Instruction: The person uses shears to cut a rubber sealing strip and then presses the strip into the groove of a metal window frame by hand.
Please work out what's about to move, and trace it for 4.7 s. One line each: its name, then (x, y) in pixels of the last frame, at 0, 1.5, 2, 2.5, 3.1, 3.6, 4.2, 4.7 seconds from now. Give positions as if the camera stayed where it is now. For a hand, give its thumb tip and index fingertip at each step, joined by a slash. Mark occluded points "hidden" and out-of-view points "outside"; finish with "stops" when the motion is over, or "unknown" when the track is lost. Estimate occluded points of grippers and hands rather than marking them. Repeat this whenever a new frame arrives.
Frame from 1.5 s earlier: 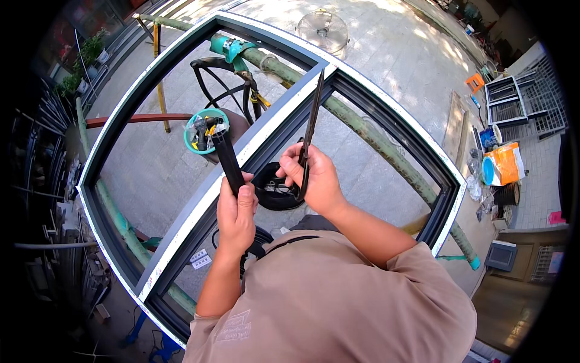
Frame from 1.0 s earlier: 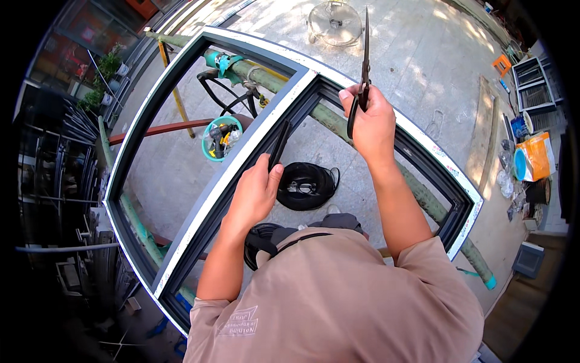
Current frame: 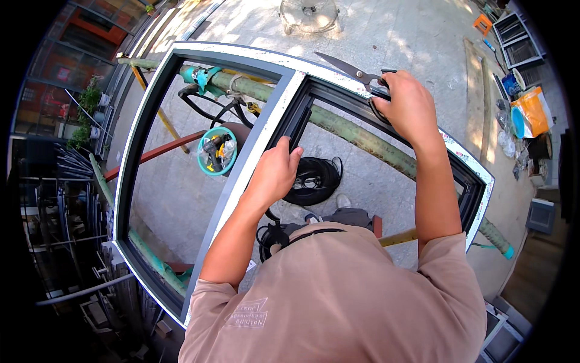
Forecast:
large black shears: (362, 76) (478, 178) stops
black rubber sealing strip: (295, 134) (289, 143) (299, 137) (296, 142) (282, 146) (276, 145) stops
left hand: (300, 149)/(287, 150) (290, 156)/(283, 154) (300, 153)/(289, 146) (301, 158)/(289, 150) (278, 171)/(272, 153) (271, 169)/(263, 154) (271, 168)/(267, 153) (271, 166)/(268, 150)
right hand: (377, 98)/(386, 86) (478, 197)/(489, 192) (341, 155)/(351, 145) (296, 132)/(301, 140) (294, 98)/(297, 112) (281, 103)/(292, 104) (285, 103)/(290, 104) (288, 96)/(290, 103)

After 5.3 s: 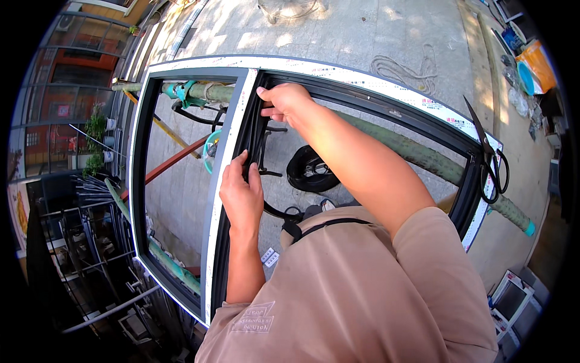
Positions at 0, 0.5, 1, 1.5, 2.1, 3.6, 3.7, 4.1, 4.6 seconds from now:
left hand: (253, 167)/(244, 155) (253, 161)/(246, 149) (257, 161)/(249, 149) (257, 160)/(251, 148) (259, 158)/(253, 147) (245, 158)/(239, 148) stops
right hand: (255, 91)/(264, 96) (262, 86)/(268, 97) (263, 84)/(267, 95) (267, 82)/(268, 96) (270, 79)/(269, 92) (246, 114)/(260, 123) (245, 115)/(260, 124) (245, 114)/(260, 122) (249, 112)/(258, 123)

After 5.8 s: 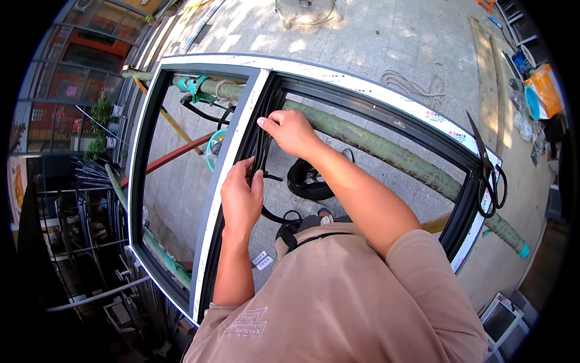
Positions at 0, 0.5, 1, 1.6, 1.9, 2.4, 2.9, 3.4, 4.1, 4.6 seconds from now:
black rubber sealing strip: (261, 152) (277, 155) (275, 135) (278, 136) (280, 138) (275, 141) (260, 132) (265, 128) stops
left hand: (259, 174)/(250, 162) (281, 180)/(274, 168) (275, 176)/(277, 152) (280, 148)/(301, 138) (282, 150)/(300, 139) (281, 153)/(292, 142) (269, 140)/(278, 141) (273, 139)/(265, 137) (270, 108)/(239, 87) (266, 105)/(238, 89)
right hand: (258, 121)/(271, 133) (266, 122)/(275, 140) (266, 152)/(281, 153) (275, 162)/(287, 152) (278, 164)/(286, 150) (272, 164)/(280, 153) (266, 161)/(275, 152) (269, 159)/(275, 168) (265, 131)/(255, 147) (257, 127)/(250, 149)

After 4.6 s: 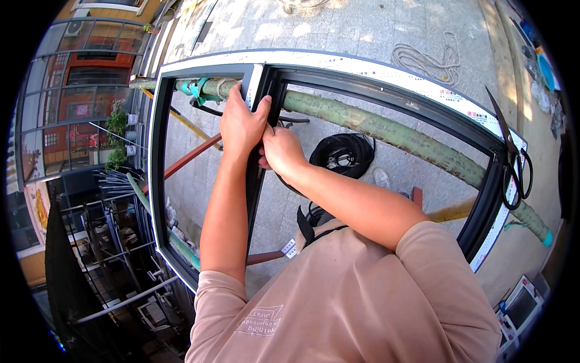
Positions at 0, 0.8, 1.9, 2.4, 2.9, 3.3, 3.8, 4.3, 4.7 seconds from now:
black rubber sealing strip: (271, 121) (271, 124) (274, 121) (273, 119) (275, 117) (274, 122) (269, 136) stops
left hand: (269, 98)/(239, 86) (269, 101)/(238, 83) (273, 87)/(244, 88) (271, 96)/(243, 87) (271, 97)/(243, 86) (270, 98)/(244, 87) (269, 102)/(239, 78) (267, 113)/(236, 81) (269, 112)/(237, 82)
right hand: (263, 122)/(259, 145) (263, 126)/(259, 149) (263, 125)/(261, 153) (266, 117)/(261, 141) (266, 119)/(262, 142) (266, 129)/(273, 148) (257, 137)/(263, 159) (259, 143)/(261, 159) (255, 139)/(260, 156)

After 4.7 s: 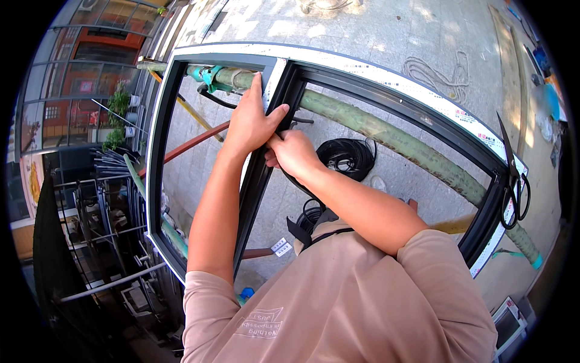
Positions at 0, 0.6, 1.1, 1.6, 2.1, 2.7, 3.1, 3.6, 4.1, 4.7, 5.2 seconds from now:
black rubber sealing strip: (279, 134) (283, 152) (284, 163) (280, 154) (269, 170) (270, 196) (271, 197) (274, 198) (272, 198) stops
left hand: (283, 109)/(254, 74) (284, 112)/(255, 75) (282, 120)/(253, 80) (277, 122)/(251, 81) (275, 128)/(250, 82) (275, 143)/(243, 108) (279, 138)/(247, 108) (274, 134)/(248, 109) (276, 140)/(246, 108) (270, 148)/(245, 107) (268, 150)/(246, 109)
right hand: (266, 134)/(267, 152) (269, 131)/(268, 149) (268, 132)/(268, 149) (272, 163)/(285, 175) (262, 187)/(277, 193) (258, 188)/(269, 189) (260, 187)/(271, 189) (259, 188)/(272, 193) (262, 187)/(270, 189) (259, 185)/(270, 189) (254, 181)/(269, 191)

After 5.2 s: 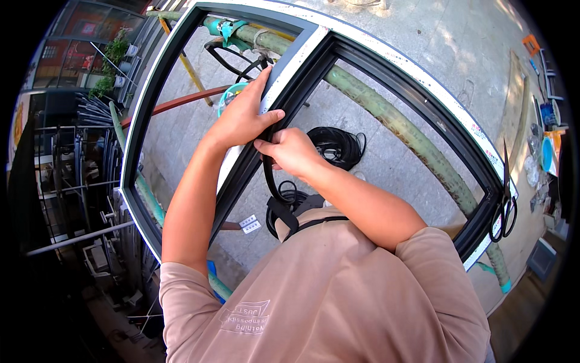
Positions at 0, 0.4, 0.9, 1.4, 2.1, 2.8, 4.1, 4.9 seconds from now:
black rubber sealing strip: (267, 163) (268, 164) (268, 168) (274, 169) (256, 164) (255, 167) (251, 167) (247, 173)
left hand: (280, 113)/(268, 66) (283, 111)/(269, 68) (257, 186)/(253, 175) (275, 189)/(281, 190) (251, 182)/(250, 195) (261, 185)/(251, 186) (254, 179)/(246, 184) (254, 175)/(253, 187)
right hand: (256, 144)/(267, 157) (258, 142)/(265, 154) (260, 141)/(269, 152) (266, 137)/(277, 148) (277, 117)/(257, 92) (283, 121)/(255, 93) (268, 143)/(241, 116) (254, 165)/(223, 146)

